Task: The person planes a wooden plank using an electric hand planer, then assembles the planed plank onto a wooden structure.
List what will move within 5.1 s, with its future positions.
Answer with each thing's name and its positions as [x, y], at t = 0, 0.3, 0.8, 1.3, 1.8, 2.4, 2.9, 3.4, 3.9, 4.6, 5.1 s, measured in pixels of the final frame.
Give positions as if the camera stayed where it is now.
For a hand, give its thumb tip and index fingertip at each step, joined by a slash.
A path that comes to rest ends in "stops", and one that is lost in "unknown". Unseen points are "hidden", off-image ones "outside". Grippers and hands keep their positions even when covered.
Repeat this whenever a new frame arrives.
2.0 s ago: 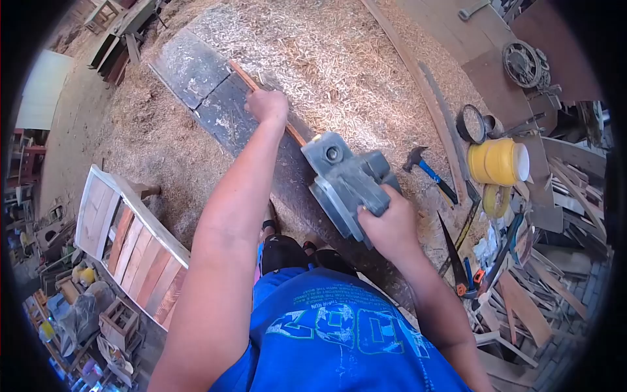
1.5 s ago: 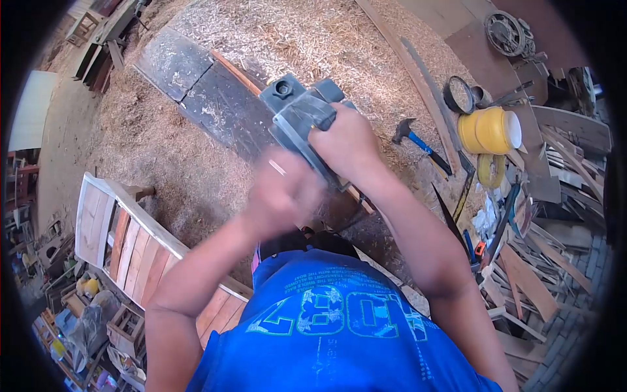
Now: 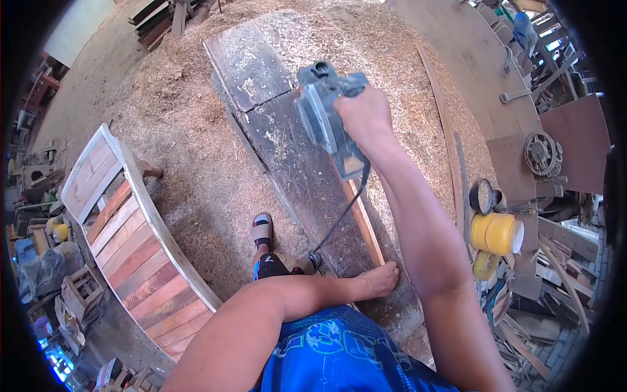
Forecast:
gray electric hand planer: [331, 113] [314, 81] [420, 218] [425, 305] [417, 304] [408, 297] [393, 297] [397, 300] [400, 292] [433, 285] [438, 272]
light wooden plank: [345, 181] [341, 166] [347, 189] [334, 198] [344, 203] [316, 187] [312, 193] [318, 189] [320, 191] [326, 196] [323, 192]
left hand: [386, 285]/[386, 279] [383, 286]/[383, 280] [329, 243]/[333, 229] [319, 213]/[327, 201] [332, 215]/[346, 183] [289, 229]/[284, 237] [300, 239]/[309, 256] [308, 249]/[307, 254] [308, 250]/[309, 260] stops
right hand: [340, 101]/[344, 103] [320, 62]/[324, 67] [444, 222]/[443, 212] [430, 315]/[433, 307] [419, 316]/[423, 308] [406, 314]/[411, 303] [395, 313]/[400, 301] [400, 310]/[405, 300] [403, 303]/[406, 297] [435, 289]/[437, 286] [443, 273]/[444, 273]

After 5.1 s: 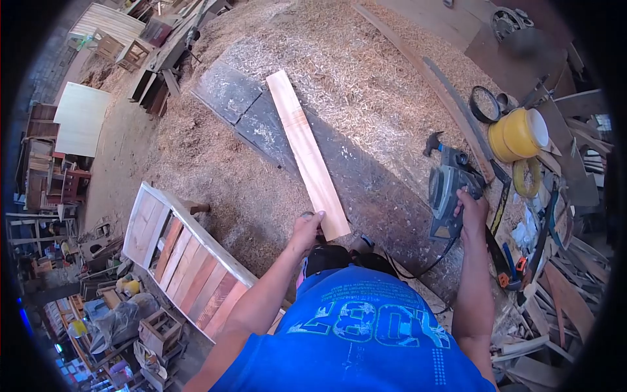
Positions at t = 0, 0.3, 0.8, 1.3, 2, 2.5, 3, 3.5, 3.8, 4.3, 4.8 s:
gray electric hand planer: [454, 191] [453, 192] [451, 191] [451, 191] [454, 194] [410, 239] [398, 259] [380, 249] [353, 230] [300, 173] [267, 108]
light wooden plank: [308, 154] [307, 153] [306, 150] [316, 163] [318, 167] [314, 171] [320, 171] [318, 173] [312, 174] [300, 177] [300, 175]
left hand: [321, 213]/[328, 220] [322, 211]/[327, 223] [318, 143]/[306, 150] [304, 168]/[316, 156] [342, 211]/[347, 220] [324, 203]/[339, 209] [326, 202]/[339, 209] [325, 210]/[343, 210] [321, 215]/[344, 214] [310, 222]/[331, 225] [302, 226]/[324, 233]
right hand: [460, 190]/[461, 189] [459, 190]/[461, 189] [460, 190]/[462, 190] [460, 189]/[461, 191] [458, 193]/[460, 190] [426, 250]/[426, 238] [418, 282]/[420, 270] [399, 268]/[402, 260] [373, 241]/[376, 235] [310, 160]/[313, 160] [266, 87]/[270, 88]

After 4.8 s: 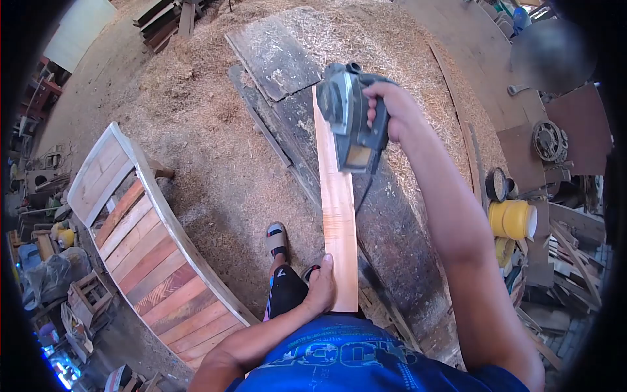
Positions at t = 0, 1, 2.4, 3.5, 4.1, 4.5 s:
gray electric hand planer: [353, 113] [451, 251] [458, 258] [449, 284] [432, 276] [431, 253]
light wooden plank: [337, 196] [346, 190] [398, 204] [386, 193] [387, 186] [383, 180]
left hand: [327, 255]/[344, 265] [349, 247]/[348, 256] [388, 183]/[368, 158] [357, 112]/[343, 110] [358, 117]/[349, 115] [357, 116]/[347, 114]
right hand: [367, 89]/[370, 92] [459, 248]/[460, 246] [466, 256]/[466, 257] [456, 304]/[458, 296] [438, 301]/[442, 297] [438, 277]/[440, 271]

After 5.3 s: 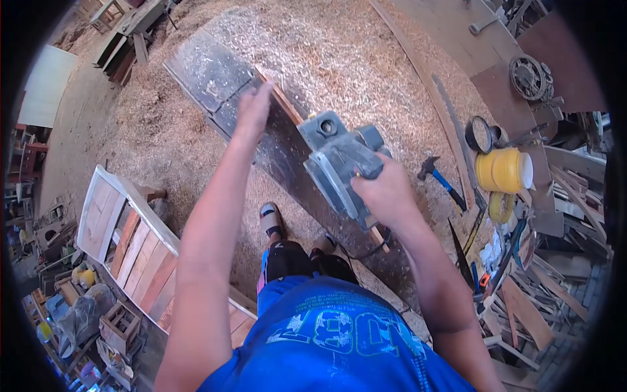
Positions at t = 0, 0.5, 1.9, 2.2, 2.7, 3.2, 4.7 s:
gray electric hand planer: [343, 167] [336, 157] [277, 84] [264, 68] [337, 97] [445, 215] [437, 216]
light wooden plank: [304, 132] [295, 120] [323, 152] [318, 143] [308, 162] [310, 176] [123, 226]
left hand: [272, 80]/[271, 92] [382, 261]/[385, 253] [382, 250]/[379, 247] [381, 252]/[379, 249] [363, 270]/[366, 265] [331, 174]/[275, 179] [123, 238]/[131, 237]
right hand: [359, 177]/[357, 164] [347, 164]/[348, 157] [275, 68]/[280, 73] [257, 52]/[262, 56] [344, 101]/[346, 92] [447, 216]/[450, 215] [180, 254]/[183, 246]

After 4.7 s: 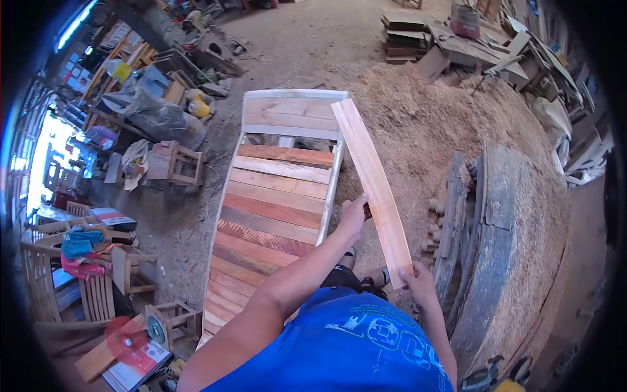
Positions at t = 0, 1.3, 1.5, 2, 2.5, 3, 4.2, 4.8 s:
gray electric hand planer: [480, 377] [480, 377] [480, 377] [480, 377] [478, 385] [477, 390] [470, 360] [488, 323]
light wooden plank: [377, 189] [476, 205] [502, 288] [503, 326] [502, 319] [497, 329] [503, 319] [509, 319]
left hand: [364, 193]/[364, 200] [450, 221]/[451, 226] [476, 288]/[474, 290] [478, 314]/[480, 299] [504, 296]/[496, 283] [502, 292]/[497, 275] [504, 291]/[496, 277] [464, 294]/[453, 294]
right hand: [401, 270]/[401, 265] [442, 290]/[457, 290] [442, 338]/[470, 337] [461, 361]/[477, 360] outside outside/[480, 391] [464, 374]/[467, 371] [492, 335]/[492, 331]

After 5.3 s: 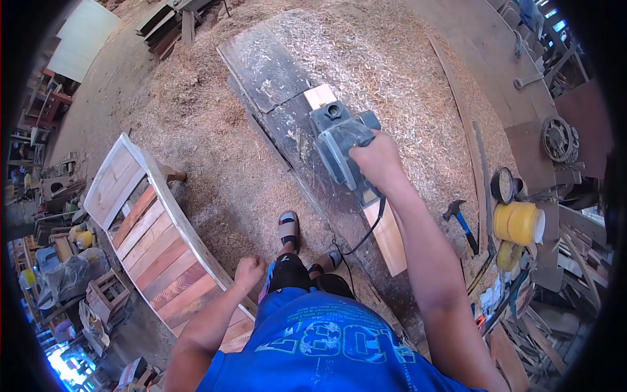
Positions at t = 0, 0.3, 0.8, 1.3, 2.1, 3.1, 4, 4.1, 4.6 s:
gray electric hand planer: [345, 147] [334, 126] [317, 97] [377, 161] [454, 262] hidden hidden hidden hidden
light wooden plank: [370, 201] [370, 201] [370, 201] [370, 201] [375, 214] [93, 197] [109, 243] [105, 236] [108, 220]
left hand: [263, 259]/[259, 266] [246, 278]/[244, 282] [245, 299]/[244, 303] [240, 253]/[234, 259] [366, 209]/[371, 205] [128, 184]/[105, 164] [138, 228]/[128, 213] [132, 227]/[119, 217] [148, 231]/[153, 242]
right hand: [354, 149]/[356, 145] [338, 122]/[342, 119] [318, 85]/[324, 91] [390, 170]/[391, 160] [471, 266]/[480, 265] [110, 273]/[104, 270] [153, 208]/[133, 193] [149, 207]/[135, 188] [138, 199]/[130, 187]

